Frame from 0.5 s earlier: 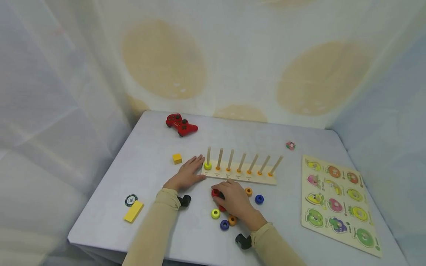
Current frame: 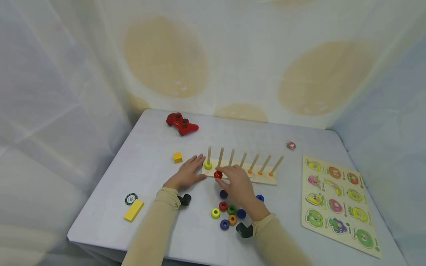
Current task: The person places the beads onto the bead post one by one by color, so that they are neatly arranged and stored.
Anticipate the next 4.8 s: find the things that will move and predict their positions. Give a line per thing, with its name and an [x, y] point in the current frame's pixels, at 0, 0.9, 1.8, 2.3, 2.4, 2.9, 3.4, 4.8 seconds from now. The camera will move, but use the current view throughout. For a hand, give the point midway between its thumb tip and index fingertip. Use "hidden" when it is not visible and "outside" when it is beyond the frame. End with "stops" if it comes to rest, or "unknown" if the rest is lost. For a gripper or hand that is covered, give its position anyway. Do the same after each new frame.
red bead: [218, 174] [220, 158] [219, 167] stops
purple bead: [224, 194] [224, 194] [224, 195] [227, 178] [232, 169] [234, 148] [231, 159] [229, 168]
right hand: [217, 174] [222, 147] [220, 196] [225, 180] [229, 170] [233, 147] [233, 148] [237, 193]

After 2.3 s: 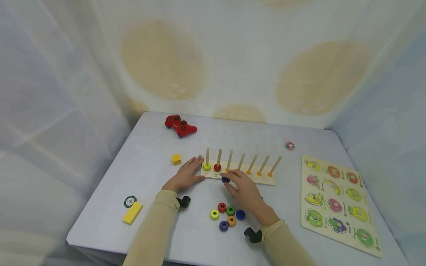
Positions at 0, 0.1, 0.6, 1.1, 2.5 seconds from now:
purple bead: [226, 179] [230, 169] [233, 148] [229, 160] [227, 169]
right hand: [223, 180] [228, 170] [231, 148] [231, 149] [236, 194]

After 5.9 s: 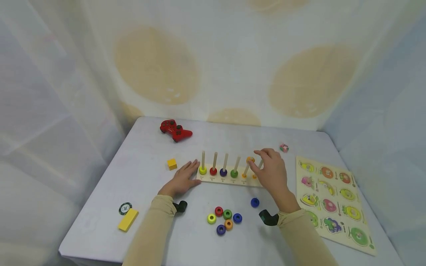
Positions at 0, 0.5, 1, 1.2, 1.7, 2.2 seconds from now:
orange bead: [250, 160] [245, 175] stops
blue bead: [255, 202] [255, 202] [255, 205] [256, 190] [265, 158] [264, 158]
right hand: [253, 158] [254, 189] [253, 205] [254, 190] [263, 158] [264, 159]

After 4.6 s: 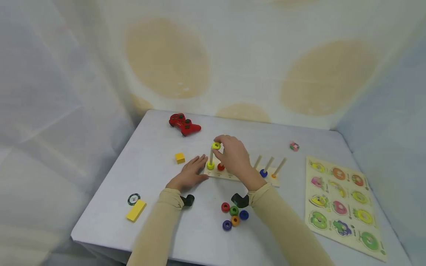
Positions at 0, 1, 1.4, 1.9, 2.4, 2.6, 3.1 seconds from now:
yellow bead: [216, 146] [211, 163] stops
red bead: [226, 207] [226, 207] [226, 207] [226, 206] [230, 153] [227, 148] [222, 158]
right hand: [215, 147] [216, 148] [222, 183] [223, 205] [228, 156] [227, 150] [223, 149]

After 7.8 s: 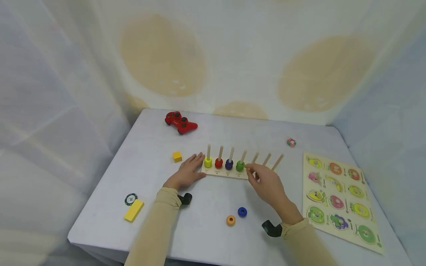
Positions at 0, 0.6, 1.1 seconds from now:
right hand: [247, 171] [241, 211] [235, 212]

